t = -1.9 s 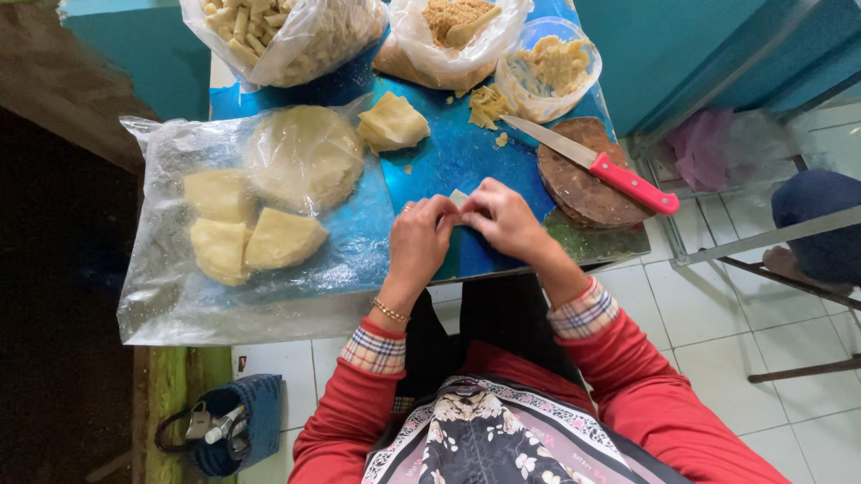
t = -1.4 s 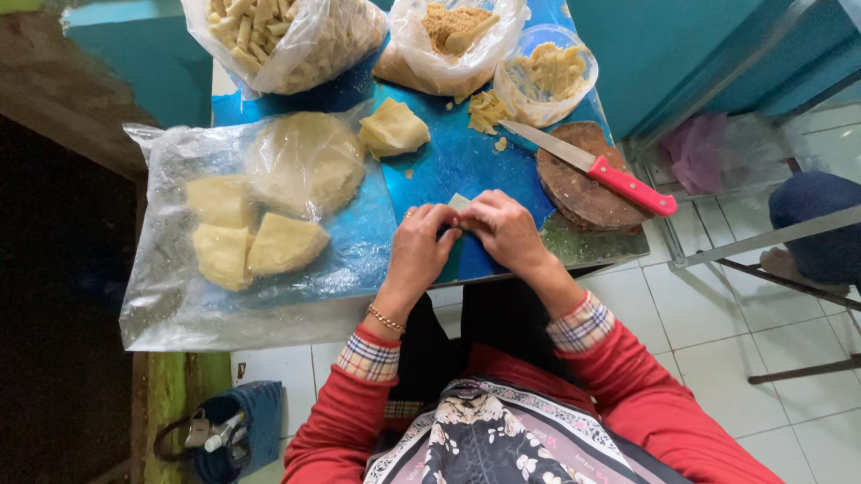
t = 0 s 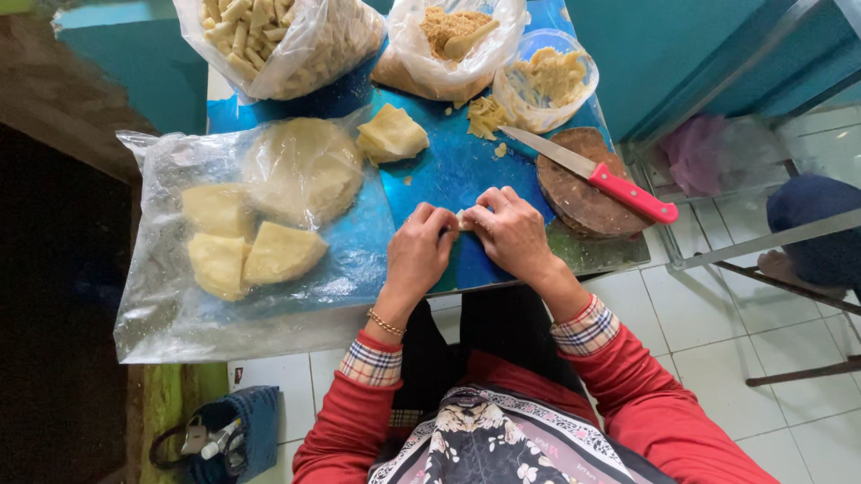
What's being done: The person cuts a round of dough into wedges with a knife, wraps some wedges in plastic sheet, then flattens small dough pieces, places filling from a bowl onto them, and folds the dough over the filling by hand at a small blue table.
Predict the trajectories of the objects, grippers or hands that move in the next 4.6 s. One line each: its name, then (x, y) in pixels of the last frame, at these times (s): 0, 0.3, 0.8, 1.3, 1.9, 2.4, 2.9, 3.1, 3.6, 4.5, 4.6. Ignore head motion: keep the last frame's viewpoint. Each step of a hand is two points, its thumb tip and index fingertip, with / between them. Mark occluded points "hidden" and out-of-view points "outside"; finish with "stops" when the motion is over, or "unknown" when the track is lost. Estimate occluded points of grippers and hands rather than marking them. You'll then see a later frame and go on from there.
thin pale dough wrapper: (463, 219) (456, 218) (452, 194) hidden hidden hidden hidden hidden hidden hidden hidden
thin pale dough wrapper: hidden hidden hidden hidden hidden (449, 109) (471, 210) (472, 211) (472, 213) (474, 222) (474, 222)
left hand: (457, 226)/(452, 223) (452, 222)/(451, 215) (434, 212)/(438, 197) (433, 213)/(440, 204) (432, 208)/(442, 196) (394, 169)/(396, 140) (447, 246)/(464, 218) (452, 244)/(466, 220) (446, 237)/(458, 222) (445, 255)/(459, 239) (445, 255)/(457, 239)
right hand: (467, 224)/(468, 219) (466, 243)/(463, 211) (465, 191)/(458, 182) unknown

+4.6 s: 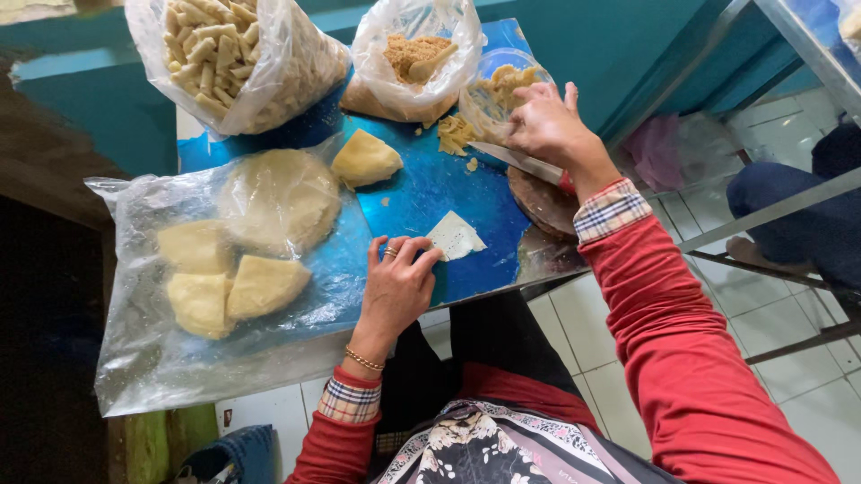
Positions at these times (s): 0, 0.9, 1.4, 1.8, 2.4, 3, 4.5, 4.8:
small cream plastic spoon: (426, 66) (426, 66) (426, 66) (426, 66) (426, 66) hidden (472, 197) (469, 229)
right hand: (510, 142)/(511, 128) (505, 143)/(504, 128) (479, 231)/(454, 220) (470, 226)/(451, 210) (529, 130)/(520, 121) (434, 58)/(439, 67) (495, 187)/(493, 187) (486, 223)/(486, 221)

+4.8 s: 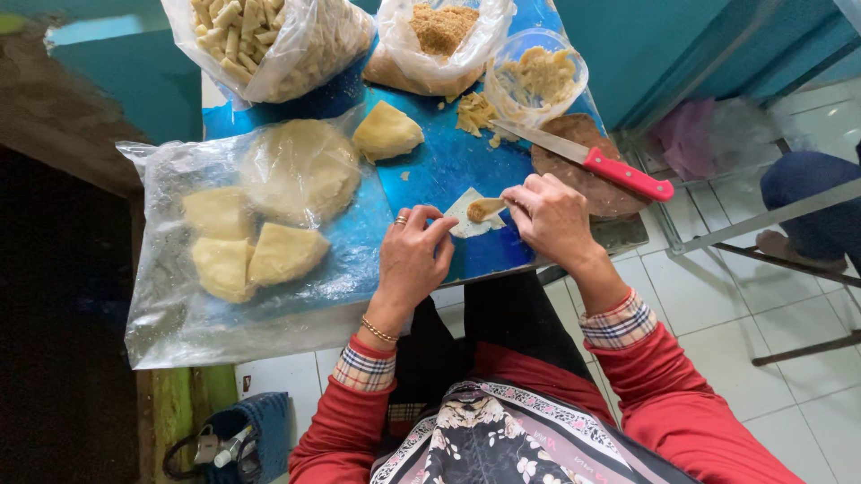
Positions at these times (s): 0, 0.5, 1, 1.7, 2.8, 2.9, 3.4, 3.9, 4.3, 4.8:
small cream plastic spoon: (488, 207) (489, 208) (499, 143) (447, 46) stops
left hand: (446, 238)/(454, 222) (456, 237)/(470, 215) (439, 225)/(446, 215) (449, 223)/(438, 221) (466, 231)/(460, 210) (466, 236)/(464, 217) (469, 235)/(467, 234) (465, 239)/(464, 233) (464, 229)/(459, 228) (463, 230)/(460, 232)
right hand: (507, 201)/(506, 200) (507, 203)/(504, 199) (530, 135)/(522, 136) (495, 168)/(499, 161) (482, 235)/(481, 209) (479, 237)/(478, 212) (479, 237)/(484, 232) (476, 238)/(477, 233) (477, 234)/(479, 229) (474, 228)/(476, 223)

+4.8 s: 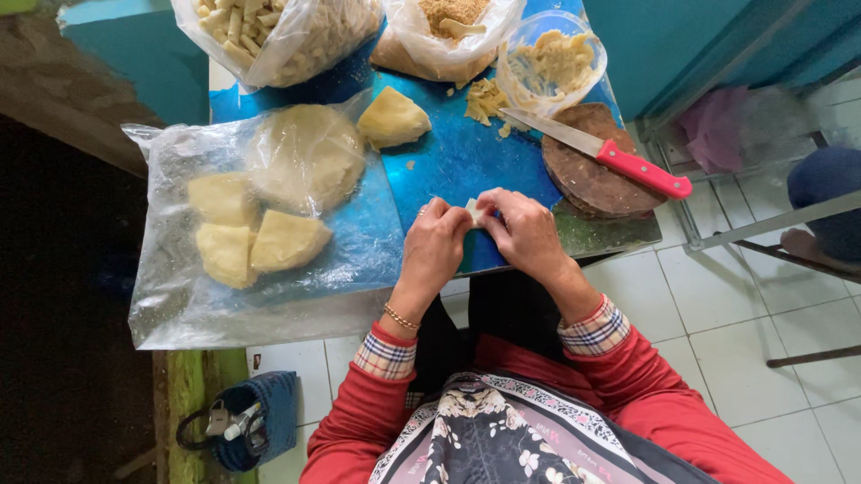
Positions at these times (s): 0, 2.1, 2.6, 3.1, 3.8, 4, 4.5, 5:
left hand: (468, 221)/(465, 223) (440, 200)/(448, 192) (438, 204)/(447, 195) (416, 199)/(426, 183) (384, 158)/(383, 128) (380, 159)/(376, 125) (372, 155)/(366, 129) (369, 135)/(364, 111)
right hand: (479, 220)/(482, 214) outside (398, 128)/(396, 112) (399, 122)/(399, 117) (399, 117)/(397, 114) (396, 111)/(395, 111) (383, 122)/(392, 110) (393, 112)/(394, 104)

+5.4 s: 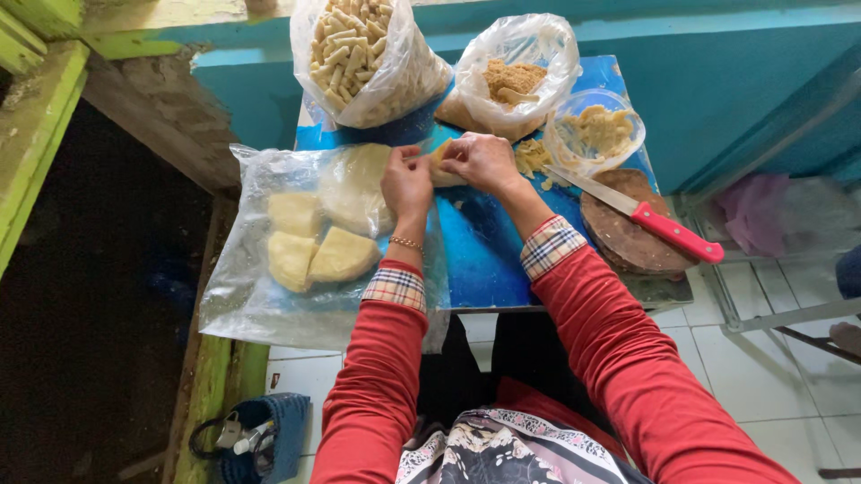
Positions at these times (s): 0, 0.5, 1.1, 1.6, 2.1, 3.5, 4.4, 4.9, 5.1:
thin pale dough wrapper: hidden hidden (498, 143) (501, 237) (507, 254) stops
small cream plastic spoon: (515, 97) (515, 97) (515, 97) (515, 97) (515, 97) (515, 97) (521, 85) (515, 94) (529, 79)
left hand: (427, 152)/(416, 150) (429, 158)/(423, 150) (433, 170)/(436, 164) (436, 181)/(440, 169) (504, 281)/(504, 266) (493, 288)/(493, 276) stops
right hand: (439, 168)/(447, 159) (451, 152)/(451, 152) (515, 126)/(517, 123) (498, 252)/(507, 247) (604, 189)/(596, 168) (546, 247)/(524, 239) (542, 74)/(540, 79) (528, 83)/(528, 92) (548, 75)/(549, 78)

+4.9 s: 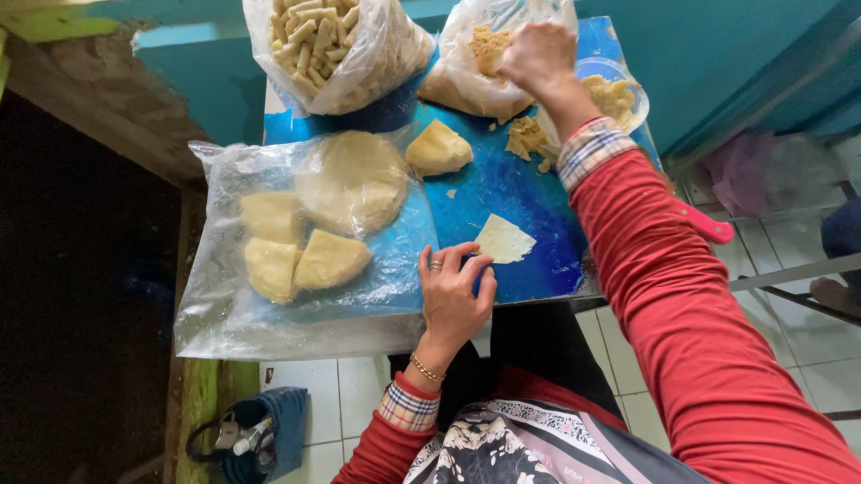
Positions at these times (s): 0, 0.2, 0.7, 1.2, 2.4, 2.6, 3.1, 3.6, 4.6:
small cream plastic spoon: (502, 62) (516, 45) (531, 49) (529, 48) (517, 230) (526, 225) (519, 54) (517, 63) (517, 63)
left hand: (489, 272)/(489, 262) (492, 274)/(491, 263) (490, 271)/(490, 262) (490, 269)/(490, 262) (487, 256)/(497, 238) (489, 262)/(496, 236) (479, 251)/(480, 235) (479, 252)/(471, 245) (477, 243)/(468, 242)
right hand: (515, 49)/(515, 59) (537, 39)/(538, 42) (549, 38)/(552, 51) (549, 43)/(545, 53) (534, 224)/(533, 221) (543, 216)/(544, 213) (531, 42)/(534, 35) (531, 242)/(541, 237) (514, 254)/(514, 237)

